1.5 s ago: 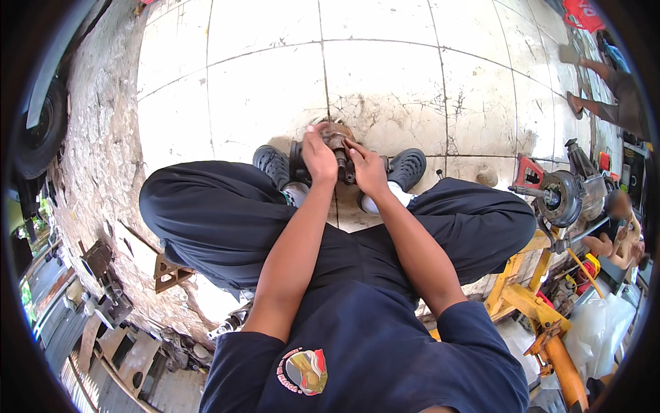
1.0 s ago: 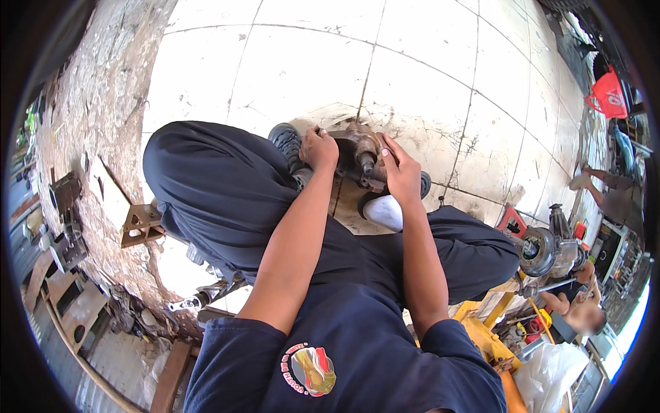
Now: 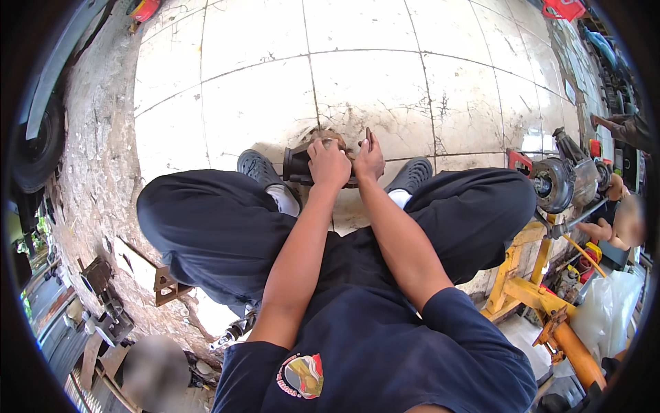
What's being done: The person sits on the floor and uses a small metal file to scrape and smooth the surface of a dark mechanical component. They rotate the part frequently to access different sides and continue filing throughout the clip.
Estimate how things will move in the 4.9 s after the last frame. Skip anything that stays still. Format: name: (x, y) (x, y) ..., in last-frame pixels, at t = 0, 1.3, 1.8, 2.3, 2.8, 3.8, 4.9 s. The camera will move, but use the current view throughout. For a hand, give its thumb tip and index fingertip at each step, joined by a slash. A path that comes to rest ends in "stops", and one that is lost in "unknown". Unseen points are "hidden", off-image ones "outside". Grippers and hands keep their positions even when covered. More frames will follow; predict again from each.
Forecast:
rusty steering gearbox housing: (322, 157) (325, 173) (329, 166) (331, 163) (338, 159) (335, 165) (335, 164)
small reddish-brown abrasive file: (368, 136) (323, 128) (337, 129) (358, 133) (380, 144) (347, 142) (343, 139)
left hand: (347, 153)/(329, 139) (309, 176)/(328, 197) (314, 166)/(309, 186) (329, 156)/(309, 171) (323, 136)/(310, 153) (313, 144)/(309, 156) (314, 145)/(308, 154)
right hand: (365, 141)/(373, 134) (328, 131)/(327, 126) (340, 131)/(340, 131) (361, 136)/(361, 139) (380, 149)/(382, 148) (351, 159)/(346, 139) (353, 160)/(346, 138)

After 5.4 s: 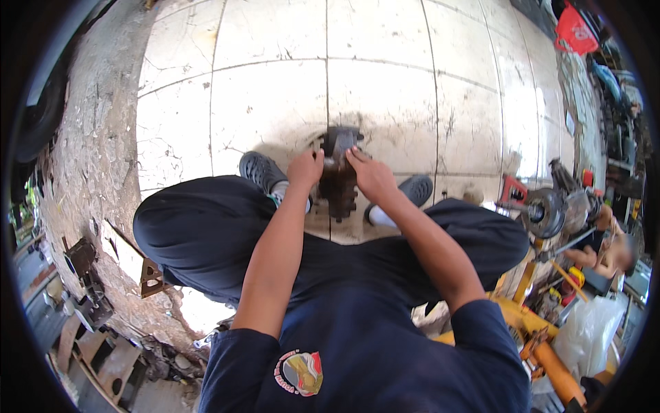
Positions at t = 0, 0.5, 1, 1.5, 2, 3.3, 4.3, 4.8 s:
rusty steering gearbox housing: (338, 170) (340, 166) (344, 162) (337, 165) (340, 169) (343, 155) (355, 135) (354, 132)
small reddish-brown abrasive file: (352, 153) (349, 143) (341, 164) (344, 150) (356, 153) (380, 143) (393, 129) (368, 140)
left hand: (321, 148)/(314, 155) (323, 149)/(317, 155) (320, 148)/(316, 155) (311, 143)/(312, 149) (315, 143)/(313, 149) (310, 142)/(310, 151) (346, 154)/(327, 166) (346, 153)/(333, 165)
right hand: (359, 164)/(350, 146) (356, 160)/(346, 143) (349, 181)/(341, 160) (353, 174)/(341, 151) (366, 178)/(349, 152) (385, 147)/(383, 138) (388, 135)/(395, 122) (368, 148)/(375, 129)

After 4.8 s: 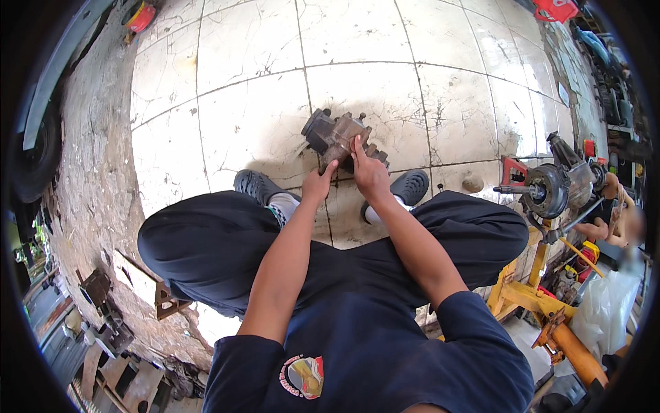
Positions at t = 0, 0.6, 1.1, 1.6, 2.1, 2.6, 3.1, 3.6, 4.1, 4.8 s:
rusty steering gearbox housing: (341, 138) (341, 139) (342, 139) (344, 138) (345, 133) (342, 136) (344, 136) (345, 136) (347, 131) (354, 134)
small reddish-brown abrasive file: (355, 145) (361, 138) (357, 145) (356, 148) (366, 131) (363, 130) (357, 140) (361, 143) (368, 129) (365, 145)
left hand: (336, 161)/(326, 174) (337, 162)/(324, 178) (338, 161)/(329, 173) (338, 161)/(326, 181) (339, 162)/(325, 181) (338, 161)/(322, 181) (338, 160)/(324, 182) (339, 162)/(323, 182) (339, 163)/(325, 184) (353, 124)/(351, 110)

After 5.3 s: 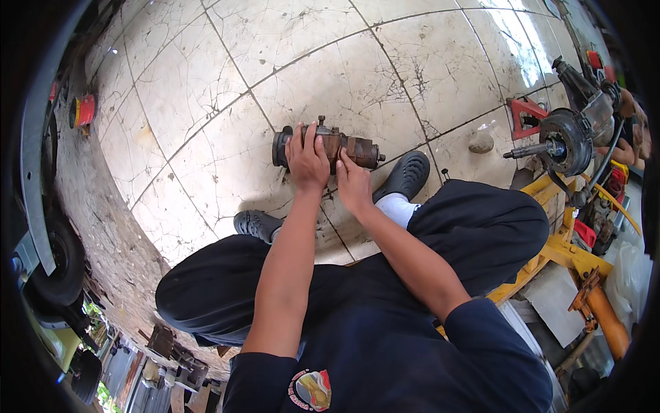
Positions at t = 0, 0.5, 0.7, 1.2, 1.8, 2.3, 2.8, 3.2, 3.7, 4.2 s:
small reddish-brown abrasive file: (341, 156) (343, 155) (342, 145) (342, 147) (341, 140) (341, 142) (342, 156) (343, 139) (342, 145) (344, 155)

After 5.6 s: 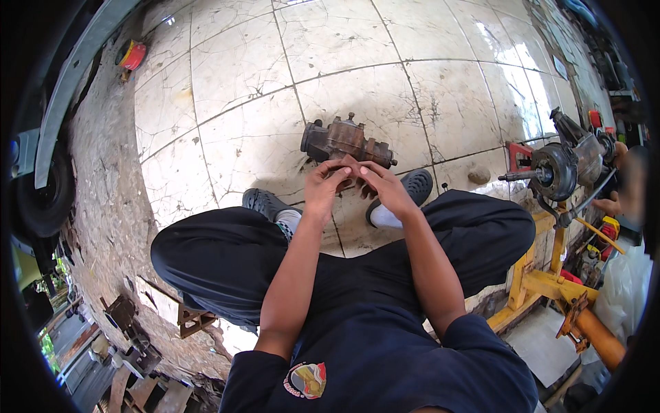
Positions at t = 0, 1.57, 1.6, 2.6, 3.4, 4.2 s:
small reddish-brown abrasive file: (350, 166) (354, 159) (353, 158) (357, 153) (360, 139) (359, 131)
left hand: (347, 167)/(345, 162) (344, 162)/(337, 145) (343, 162)/(335, 144) (342, 155)/(334, 157) (348, 169)/(326, 163) (346, 167)/(324, 159)
right hand: (362, 169)/(354, 168) (358, 166)/(357, 154) (358, 168)/(358, 154) (364, 158)/(363, 152) (356, 155)/(357, 138) (356, 150)/(358, 131)

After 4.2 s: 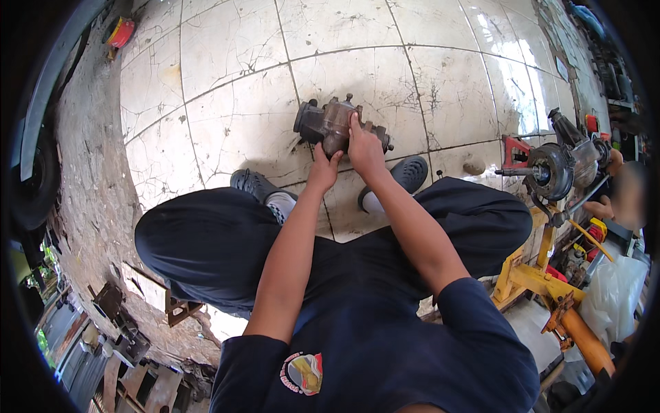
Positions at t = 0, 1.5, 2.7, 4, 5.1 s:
small reddish-brown abrasive file: (356, 118) (353, 133) (356, 133) (360, 114) (353, 132)
right hand: (351, 136)/(354, 118) (355, 141)/(353, 124) (361, 144)/(361, 121) (367, 134)/(359, 111) (361, 144)/(360, 120)

